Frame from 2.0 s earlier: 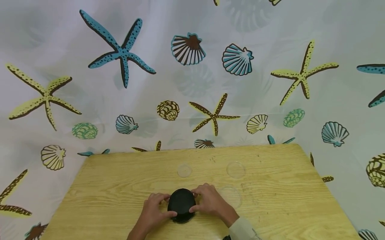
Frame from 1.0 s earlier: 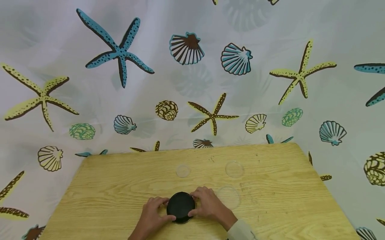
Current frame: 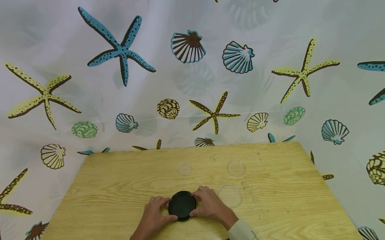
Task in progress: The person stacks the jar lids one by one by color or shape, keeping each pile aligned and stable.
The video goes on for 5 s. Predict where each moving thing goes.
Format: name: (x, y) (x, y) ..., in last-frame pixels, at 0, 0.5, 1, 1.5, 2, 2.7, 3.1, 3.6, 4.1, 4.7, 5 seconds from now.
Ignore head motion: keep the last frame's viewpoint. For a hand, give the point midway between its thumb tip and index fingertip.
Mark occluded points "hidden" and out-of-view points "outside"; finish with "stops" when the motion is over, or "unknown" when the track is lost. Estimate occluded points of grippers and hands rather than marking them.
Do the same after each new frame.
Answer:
left hand: (168, 199) (167, 200) (167, 200) (167, 199) (167, 195) (169, 188) (174, 186) (179, 183) (185, 181) (190, 180) (192, 179)
right hand: (180, 196) (180, 196) (180, 196) (180, 196) (183, 195) (185, 189) (190, 185) (195, 182) (201, 180) (210, 180) (212, 181)

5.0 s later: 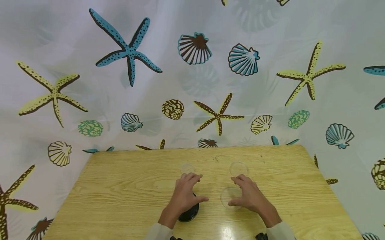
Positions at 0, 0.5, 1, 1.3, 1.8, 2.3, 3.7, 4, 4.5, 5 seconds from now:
left hand: (195, 180) (201, 182) (207, 184) (209, 186) stops
right hand: (215, 182) (219, 184) (222, 186) (224, 187) (224, 189) stops

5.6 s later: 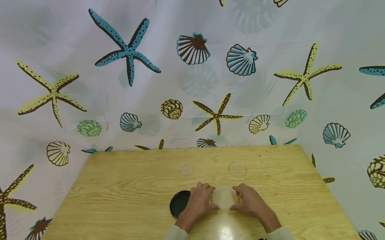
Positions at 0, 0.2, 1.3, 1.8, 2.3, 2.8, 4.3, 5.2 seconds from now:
large clear lid: (224, 197) (223, 198) (218, 203) stops
left hand: (206, 189) (204, 190) (200, 196) (199, 198) (199, 199) (199, 199) (200, 190) (201, 180)
right hand: (217, 190) (216, 191) (212, 195) (211, 198) (211, 200) (211, 199) (214, 193) (219, 185)

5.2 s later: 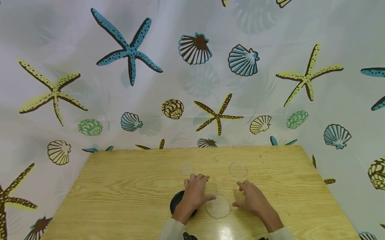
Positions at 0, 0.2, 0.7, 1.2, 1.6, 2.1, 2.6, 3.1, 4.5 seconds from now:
left hand: (201, 180) (201, 178) (204, 174) (207, 169) (208, 165) (210, 159) (212, 159) (215, 162) (216, 161)
right hand: (220, 186) (221, 184) (223, 180) (226, 175) (229, 171) (231, 167) stops

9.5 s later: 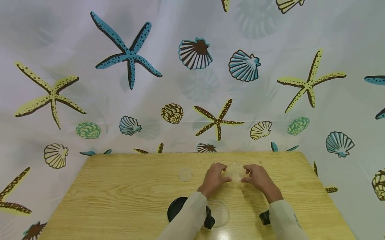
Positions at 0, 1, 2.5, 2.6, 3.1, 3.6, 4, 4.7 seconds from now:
medium clear lid: (235, 172) (234, 174) (229, 178) (228, 179) (226, 181) (225, 183) (223, 188) (222, 191)
left hand: (216, 168) (214, 168) (210, 173) (209, 174) (208, 176) (206, 178) (205, 182) (203, 186)
right hand: (228, 167) (226, 168) (222, 174) (221, 174) (220, 176) (218, 178) (216, 181) (215, 185)

